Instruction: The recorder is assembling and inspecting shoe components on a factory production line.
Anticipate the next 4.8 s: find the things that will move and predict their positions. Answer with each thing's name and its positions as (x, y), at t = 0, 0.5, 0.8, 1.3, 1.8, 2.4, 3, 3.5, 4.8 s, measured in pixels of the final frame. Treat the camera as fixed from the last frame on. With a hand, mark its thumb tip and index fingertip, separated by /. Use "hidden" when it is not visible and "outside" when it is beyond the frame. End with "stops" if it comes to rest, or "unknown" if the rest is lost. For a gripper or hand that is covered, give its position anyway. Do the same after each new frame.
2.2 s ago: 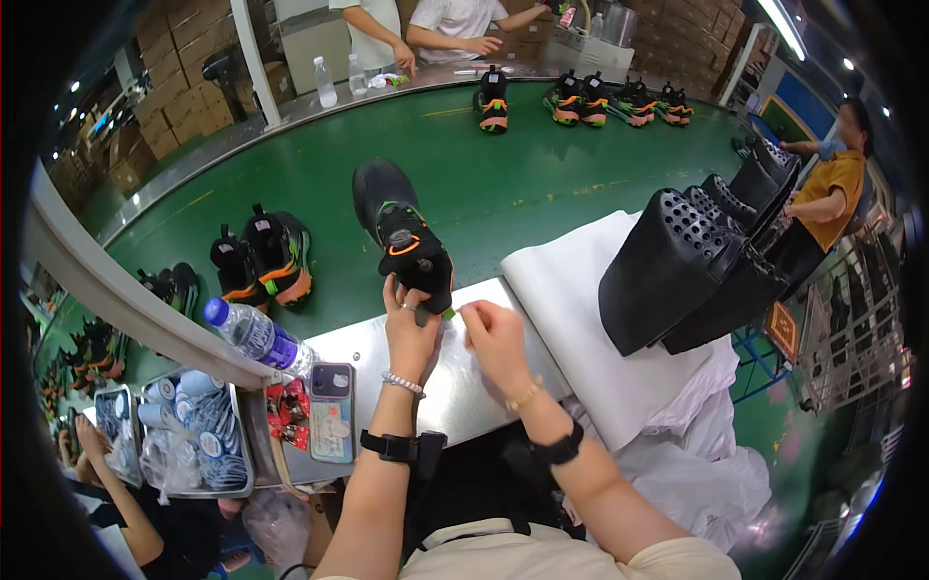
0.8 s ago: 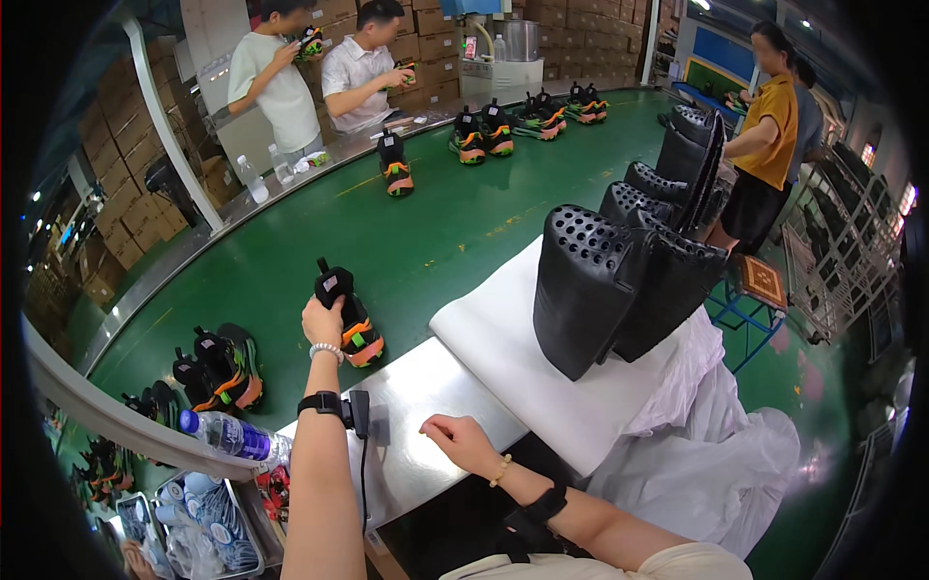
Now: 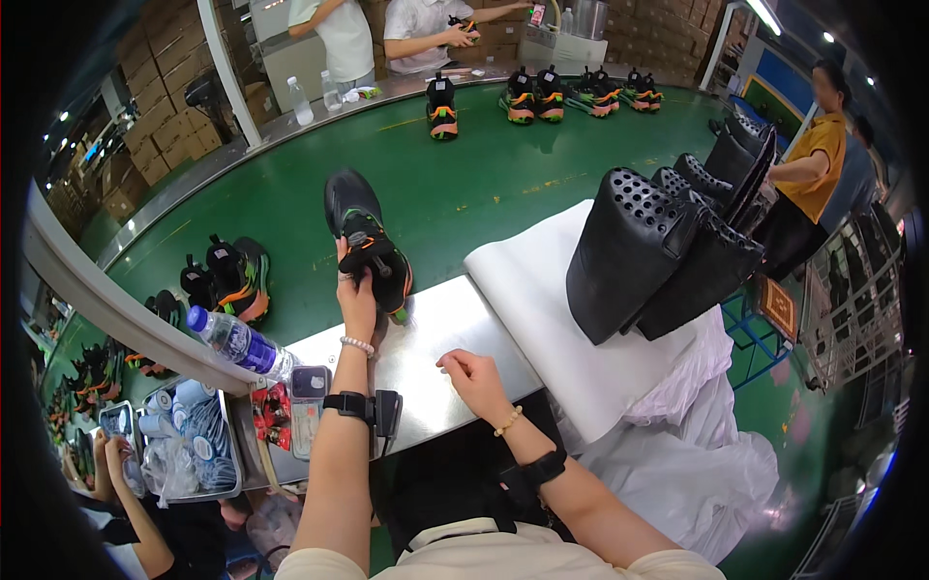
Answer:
black sneaker with orange and green trim: (367, 244) (375, 237) (373, 230) (366, 233) (359, 234) (354, 226) (354, 232) (348, 236) (339, 238)
left hand: (365, 264)/(350, 243) (358, 252)/(346, 238) (398, 254)/(369, 237) (388, 261)/(361, 250) (383, 260)/(356, 250) (382, 256)/(357, 250) (381, 262)/(354, 251) (374, 263)/(344, 254) (368, 263)/(338, 257)

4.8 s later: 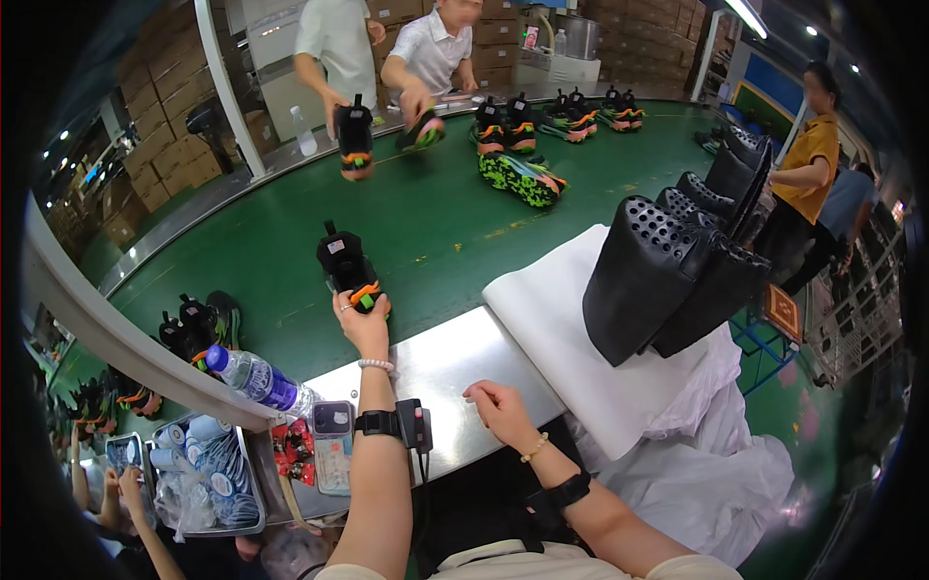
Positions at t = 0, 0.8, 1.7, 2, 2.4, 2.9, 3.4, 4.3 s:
black sneaker with orange and green trim: (350, 271) (335, 234) (369, 280) (352, 289) stops
black sneaker with orange and green trim: hidden (372, 217) (419, 266) (413, 264) (407, 263) (405, 270) (407, 277) (391, 279)
black perforated shoe insert: hidden hidden hidden hidden (720, 279) (545, 212) (402, 261) hidden
left hand: (382, 296)/(352, 291) (358, 258)/(329, 244) (409, 279)/(406, 271) (425, 244)/(413, 220) (423, 296)/(404, 281) (427, 308)/(403, 288) (428, 310)/(407, 295) (416, 323)/(399, 307)
right hand: (472, 391)/(466, 396) (465, 394)/(459, 397) (514, 392)/(499, 400) (786, 319)/(780, 306) (745, 270)/(747, 245) (562, 236)/(584, 225) (409, 280)/(416, 264) (392, 271)/(395, 270)

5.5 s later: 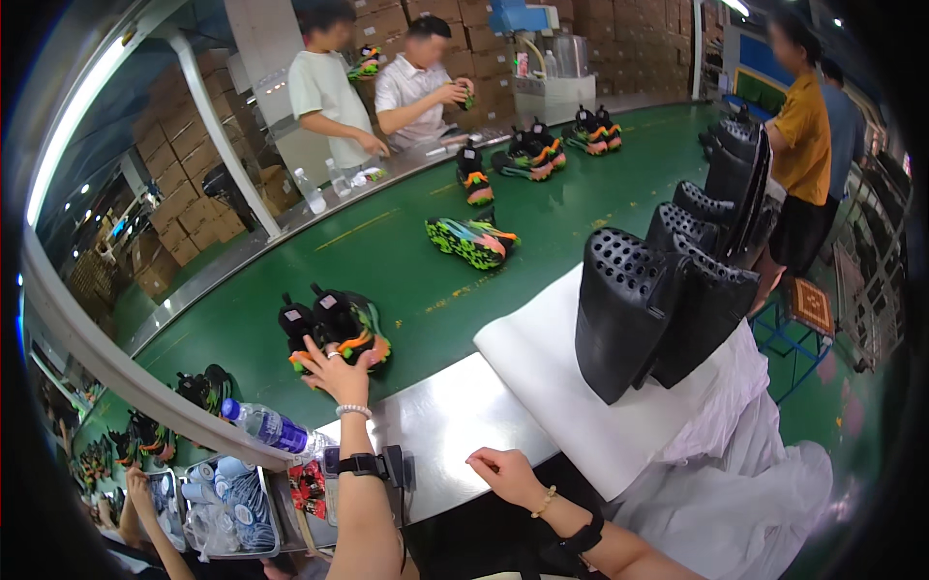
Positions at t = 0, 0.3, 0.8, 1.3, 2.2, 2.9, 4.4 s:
black sneaker with orange and green trim: (303, 338) (272, 366) stops
black sneaker with orange and green trim: (350, 328) (311, 344) stops
black sneaker with orange and green trim: (472, 241) (472, 241) (445, 270) (416, 303) (383, 327) (378, 333) (355, 337)
black perforated shoe insert: hidden hidden hidden hidden (605, 302) (388, 325) hidden
left hand: (367, 356)/(337, 349) (452, 287)/(442, 258) (437, 266)/(444, 248) (422, 326)/(399, 308) (410, 356)/(391, 341) (413, 365)/(374, 345) (457, 292)/(443, 267)
right hand: (470, 462)/(469, 460) (458, 467)/(455, 464) (443, 470)/(447, 474) (438, 481)/(437, 478) (606, 313)/(665, 287) (385, 327)/(400, 313) (717, 293)/(730, 262)

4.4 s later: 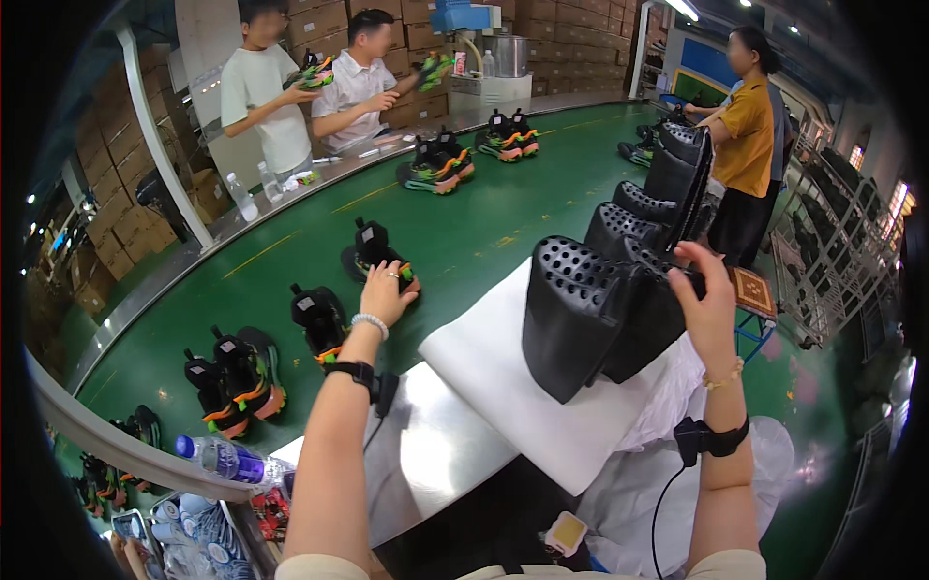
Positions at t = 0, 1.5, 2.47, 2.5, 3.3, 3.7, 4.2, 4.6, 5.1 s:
black sneaker with orange and green trim: (321, 323) (321, 323) (321, 323) (321, 323) (321, 323) (302, 349) (299, 366) (284, 348) (273, 348)
black sneaker with orange and green trim: (377, 261) (365, 326) (356, 327) (355, 326) (354, 333) (340, 339) (342, 338) (334, 338) (322, 344)
black perforated shoe insert: (660, 290) (360, 321) hidden hidden hidden hidden hidden hidden hidden
left hand: (412, 288)/(398, 264) (391, 363)/(371, 347) (385, 369)/(362, 352) (386, 369)/(362, 351) (293, 352)/(281, 348) (301, 339)/(284, 345) (308, 404)/(284, 377) (305, 375)/(266, 367) (351, 377)/(329, 369)
right hand: (675, 274)/(686, 247) (364, 337)/(372, 316) (357, 329)/(362, 330) (356, 329)/(361, 330) (345, 344)/(353, 337) (354, 385)/(355, 363) (386, 414)/(370, 397) (360, 367)/(356, 353) (363, 311)/(353, 303)

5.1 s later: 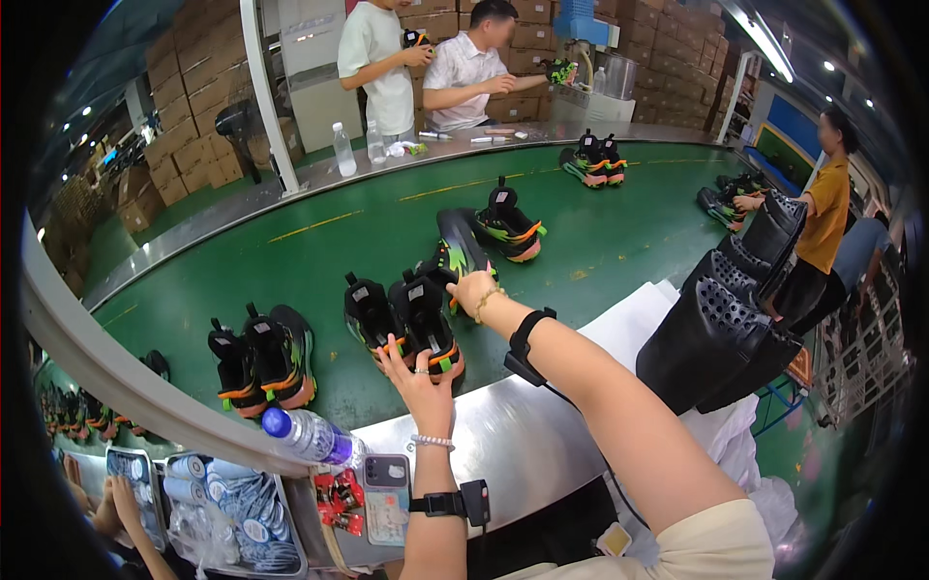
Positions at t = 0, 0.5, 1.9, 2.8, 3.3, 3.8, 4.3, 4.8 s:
black sneaker with orange and green trim: (427, 325) (400, 320) hidden hidden hidden hidden hidden hidden
black sneaker with orange and green trim: (459, 252) (463, 239) (487, 318) (458, 321) (455, 314) (459, 321) (435, 323) (435, 323)
black sneaker with orange and green trim: (508, 223) (503, 216) (511, 298) (511, 298) (511, 298) (511, 298) (511, 298) (500, 301)
black perforated shoe insert: hidden hidden hidden hidden hidden hidden (767, 339) (820, 268)
left hand: (454, 367)/(433, 354) (419, 362)/(388, 343) (491, 341)/(465, 330) (446, 311)/(431, 298) (439, 289)/(449, 292) (462, 302)/(444, 292) (507, 329)/(492, 308) (503, 343)/(493, 319)
right hand: (466, 298)/(456, 287) (493, 264)/(502, 246) (735, 327)/(761, 322) (458, 309)/(464, 314) (440, 311)/(443, 309) (647, 393)/(644, 365) (781, 336)/(791, 312) (815, 316)/(827, 288)

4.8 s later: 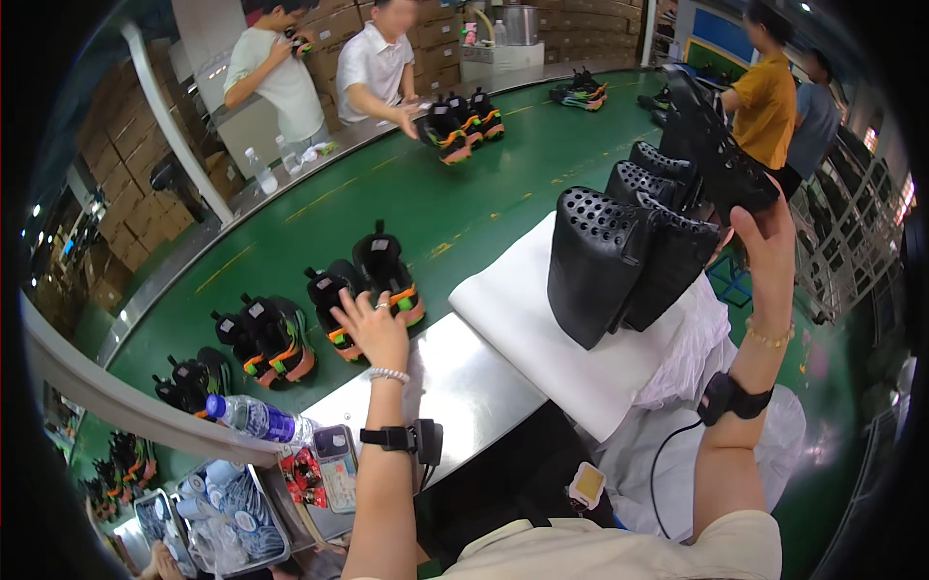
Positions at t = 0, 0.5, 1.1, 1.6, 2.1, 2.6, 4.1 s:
black sneaker with orange and green trim: (337, 309) (337, 309) (337, 309) (337, 309) (337, 309) (337, 309) (293, 324)
black sneaker with orange and green trim: (388, 275) (384, 285) (375, 293) (371, 287) (364, 291) (363, 301) (333, 297)
black perforated shoe insert: (718, 148) (381, 277) hidden hidden hidden hidden hidden
left hand: (401, 314)/(385, 294) (415, 318)/(394, 302) (402, 328)/(381, 312) (397, 331)/(376, 313) (393, 333)/(369, 314) (399, 339)/(379, 331) (352, 331)/(322, 319)
right hand: (726, 208)/(740, 172) (386, 280)/(405, 261) (375, 282)/(379, 282) (370, 284)/(374, 283) (360, 288)/(363, 289) (385, 494)/(374, 492) outside/(508, 574)

